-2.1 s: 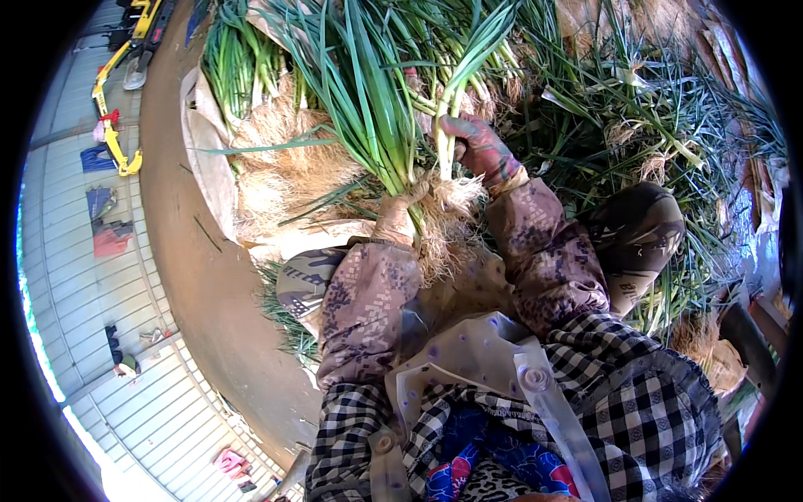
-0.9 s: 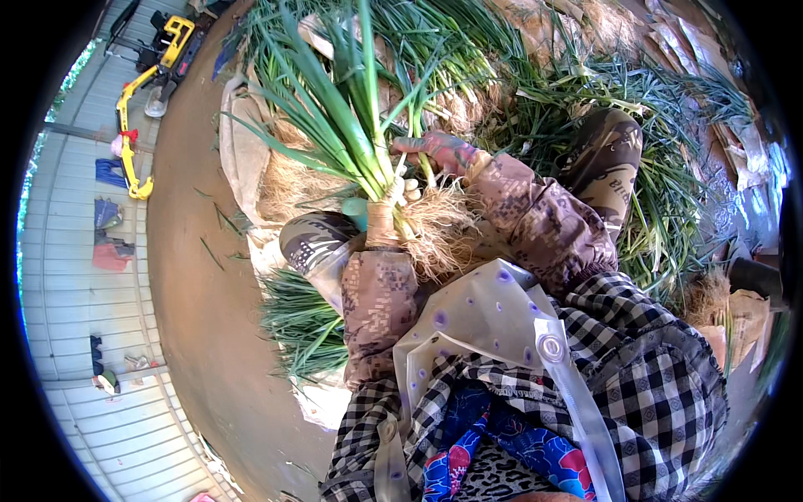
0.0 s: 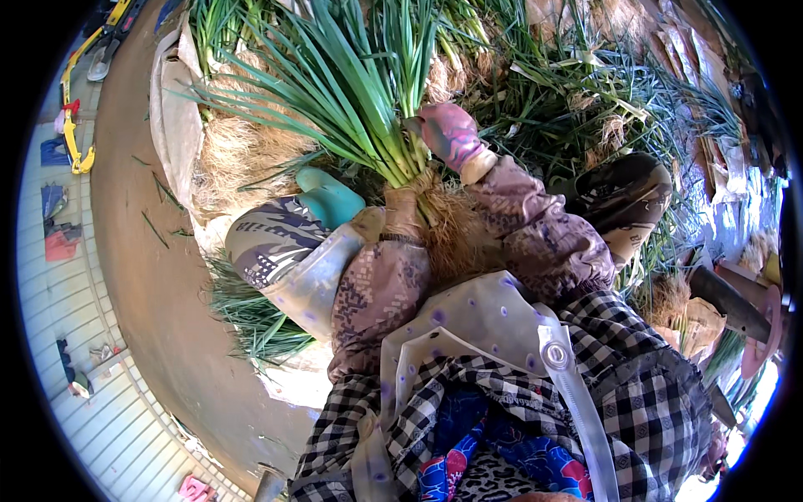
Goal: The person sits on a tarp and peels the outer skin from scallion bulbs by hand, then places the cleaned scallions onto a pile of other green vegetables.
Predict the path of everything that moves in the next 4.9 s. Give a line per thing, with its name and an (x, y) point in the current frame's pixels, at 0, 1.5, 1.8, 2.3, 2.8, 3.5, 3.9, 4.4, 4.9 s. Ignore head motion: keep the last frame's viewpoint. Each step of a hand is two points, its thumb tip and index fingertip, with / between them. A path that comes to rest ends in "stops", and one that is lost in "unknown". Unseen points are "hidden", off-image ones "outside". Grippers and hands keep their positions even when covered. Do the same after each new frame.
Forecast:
large bunch of scallions: (380, 125) (392, 125) (392, 139) (364, 182) (380, 171) (404, 134) (412, 135) (411, 130) (395, 126)
left hand: (431, 168)/(422, 154) (427, 189)/(436, 186) (419, 218)/(426, 216) (382, 264)/(390, 229) (412, 251)/(409, 211) (434, 200)/(425, 179) (448, 199)/(438, 170) (442, 183)/(440, 174) (421, 176)/(432, 171)
right hand: (412, 121)/(427, 120) (432, 130)/(443, 123) (436, 71)/(439, 66) (603, 28)/(613, 32) (406, 109)/(408, 121) (444, 106)/(439, 99) (436, 98)/(432, 105) (469, 105)/(466, 105) (584, 90)/(566, 92)

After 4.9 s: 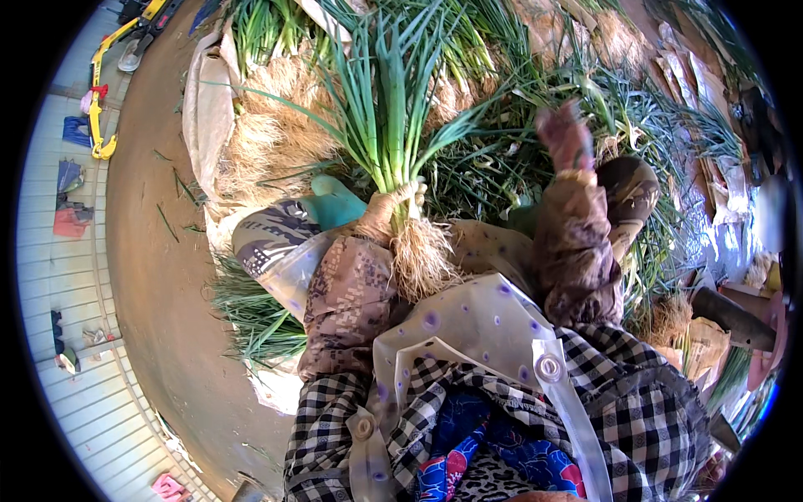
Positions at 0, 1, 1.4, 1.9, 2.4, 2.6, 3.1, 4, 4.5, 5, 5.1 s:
large bunch of scallions: (391, 138) (469, 127) (478, 107) (441, 131) (443, 128) (430, 129) (442, 115) (434, 87) (437, 89) (429, 102) (437, 112)
left hand: (413, 183)/(424, 181) (347, 228)/(353, 223) (291, 147)/(288, 124) (428, 163)/(435, 158) (437, 172)/(449, 174) (433, 164)/(454, 171) (464, 138)/(477, 135) (463, 119)/(469, 119) (464, 126)/(473, 115) (460, 167)/(461, 148) (458, 175)/(462, 159)
right hand: (563, 101)/(548, 105) (482, 81)/(457, 74) (505, 62)/(462, 33) (451, 107)/(440, 108) (454, 100)/(425, 100) (446, 98)/(422, 102) (464, 99)/(460, 98) (462, 158)/(470, 150) (524, 164)/(535, 147) (514, 151)/(510, 149) (524, 116)/(520, 115)

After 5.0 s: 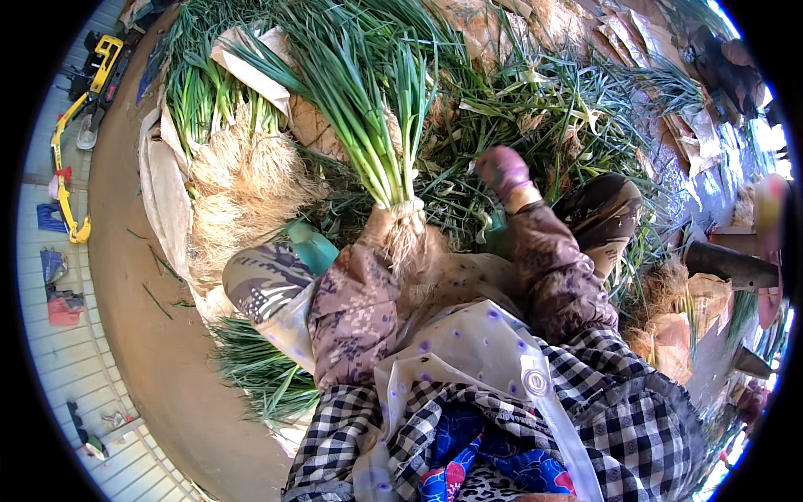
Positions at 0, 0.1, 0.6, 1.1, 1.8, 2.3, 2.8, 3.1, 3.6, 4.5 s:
large bunch of scallions: (379, 144) (389, 154) (391, 187) (397, 186) (404, 190) (405, 192) (402, 198) (403, 194) (406, 195) (324, 213)
left hand: (422, 204)/(421, 182) (422, 213)/(424, 193) (435, 256)/(428, 245) (440, 261)/(436, 249) (444, 260)/(432, 245) (445, 256)/(434, 242) (437, 262)/(434, 253) (440, 258)/(433, 246) (445, 267)/(423, 262) (334, 314)/(330, 295)
right hand: (474, 170)/(470, 168) (477, 134)/(473, 133) (425, 170)/(425, 163) (416, 180)/(425, 180) (474, 103)/(467, 102) (428, 189)/(426, 175) (454, 151)/(449, 129) (462, 133)/(462, 130) (410, 216)/(412, 216) (378, 197)/(370, 148)

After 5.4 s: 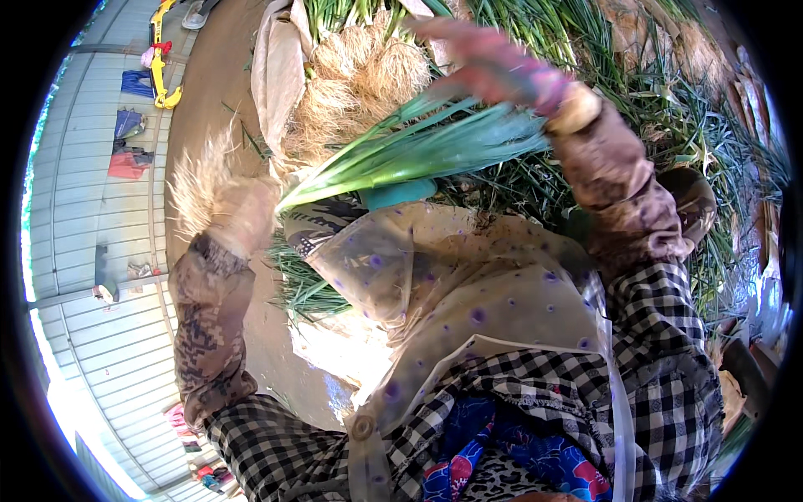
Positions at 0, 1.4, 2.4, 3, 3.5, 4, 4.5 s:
large bunch of scallions: (370, 161) (298, 136) (301, 151) (297, 153) (307, 169) (274, 182) (153, 242)
left hand: (261, 208)/(272, 186) (205, 168)/(200, 152) (209, 167)/(188, 167) (191, 161)/(205, 130) (203, 180)/(220, 146) (150, 204)/(159, 173) (138, 325)/(134, 325)
right hand: (449, 82)/(420, 27) (564, 51)/(561, 37) (516, 103)/(521, 109) (300, 116)/(291, 105) (525, 89)/(523, 71) (445, 165)/(437, 162) (535, 153)/(536, 153)

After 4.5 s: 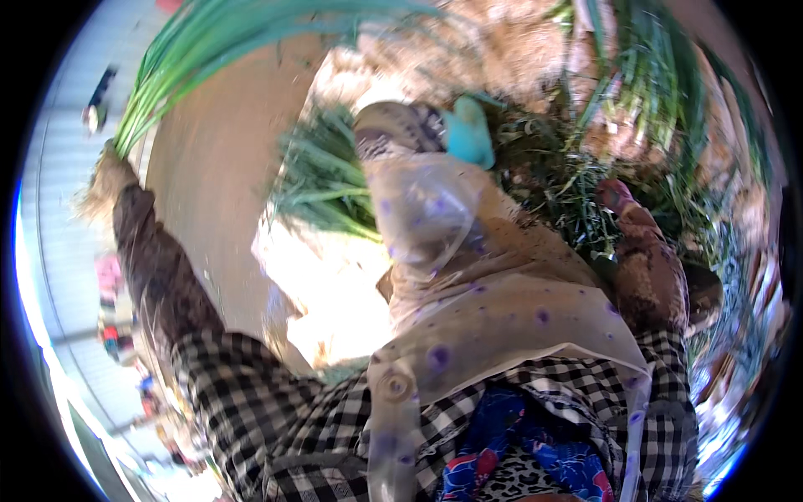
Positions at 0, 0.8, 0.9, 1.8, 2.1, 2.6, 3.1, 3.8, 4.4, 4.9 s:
large bunch of scallions: (182, 63) (352, 206) (353, 203) hidden hidden hidden hidden hidden hidden hidden
handful of unpeeled scallions: hidden hidden hidden hidden (655, 77) (650, 83) (641, 73) (572, 40) (579, 23) (579, 23)
single slender scallion: hidden hidden hidden hidden hidden hidden hidden hidden (610, 72) (566, 70)
left hand: (116, 151)/(111, 149) (422, 222)/(410, 217) (421, 220)/(410, 215) (593, 31)/outside (612, 107)/(595, 83) (621, 111)/(602, 92) (616, 79)/(597, 74) (549, 38)/(531, 28) (586, 104)/(594, 106) (559, 111)/(565, 116)
right hand: (596, 190)/(596, 191) (615, 210)/(613, 212) (617, 208)/(614, 210) (662, 154)/(664, 150) (665, 137)/(677, 138) (641, 133)/(654, 139) (629, 87)/(623, 91) (609, 102)/(612, 98) (604, 122)/(597, 122) (627, 166)/(621, 164)

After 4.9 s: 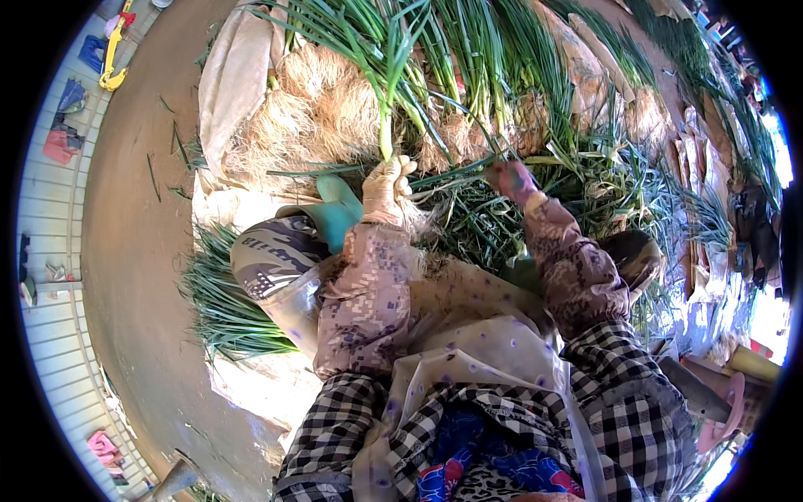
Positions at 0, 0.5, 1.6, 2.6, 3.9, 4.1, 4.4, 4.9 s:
single slender scallion: (386, 113) (420, 139) (431, 113) (443, 119) (410, 129) (423, 125) (444, 132) (468, 100)
left hand: (395, 158)/(403, 158) (437, 203)/(438, 192) (407, 171)/(410, 165) (425, 188)/(419, 183) (404, 188)/(409, 178) (413, 182)/(420, 174) (422, 199)/(420, 199) (454, 230)/(454, 211)
right hand: (490, 163)/(485, 164) (415, 129)/(415, 129) (550, 143)/(550, 149) (433, 168)/(429, 164) (441, 259)/(434, 254) (479, 222)/(479, 213) (445, 159)/(440, 166) (468, 103)/(467, 103)

